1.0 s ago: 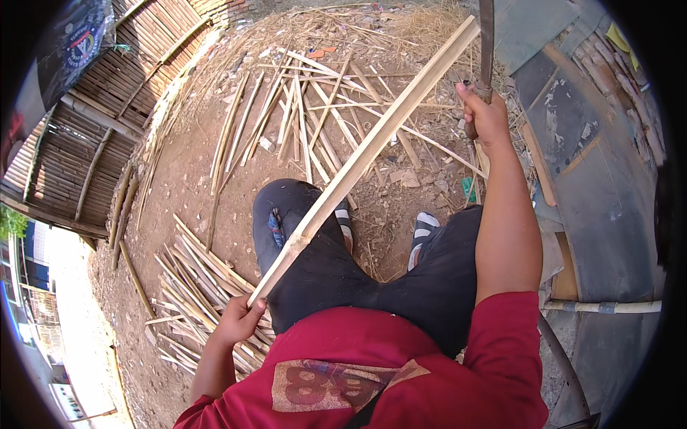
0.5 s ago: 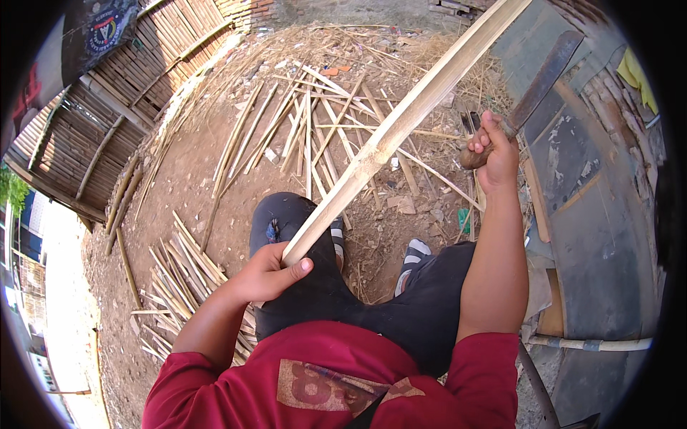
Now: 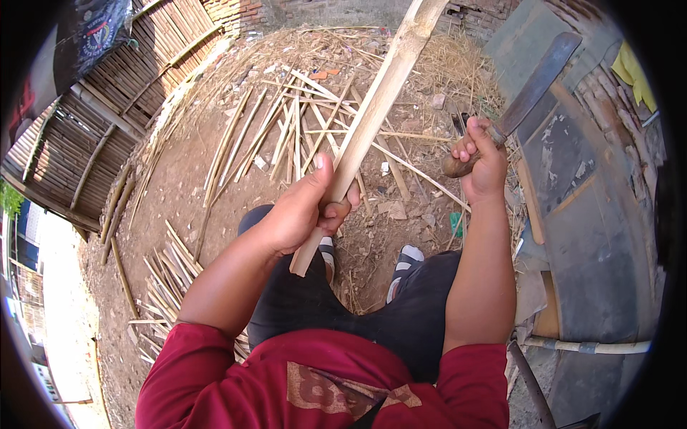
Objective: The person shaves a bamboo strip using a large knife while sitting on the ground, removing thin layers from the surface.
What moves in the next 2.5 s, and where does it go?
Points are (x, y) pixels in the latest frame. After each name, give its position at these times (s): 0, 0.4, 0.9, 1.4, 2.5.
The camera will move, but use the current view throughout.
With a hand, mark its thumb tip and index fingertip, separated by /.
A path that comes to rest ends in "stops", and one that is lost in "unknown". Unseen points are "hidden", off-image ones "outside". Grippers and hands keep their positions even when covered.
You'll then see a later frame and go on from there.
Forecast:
long wide bamboo strip: (384, 88) (364, 79) (407, 72) (341, 71) (237, 133)
large knife with wooden handle: (526, 100) (513, 98) (442, 70) (374, 54) (300, 98)
left hand: (324, 155)/(353, 203) (348, 123)/(377, 154) (373, 159)/(391, 181) (344, 166)/(362, 178) (129, 89)/(132, 54)
right hand: (473, 121)/(473, 125) (458, 122)/(458, 125) (397, 113)/(398, 106) (340, 125)/(349, 117) (338, 184)/(339, 170)

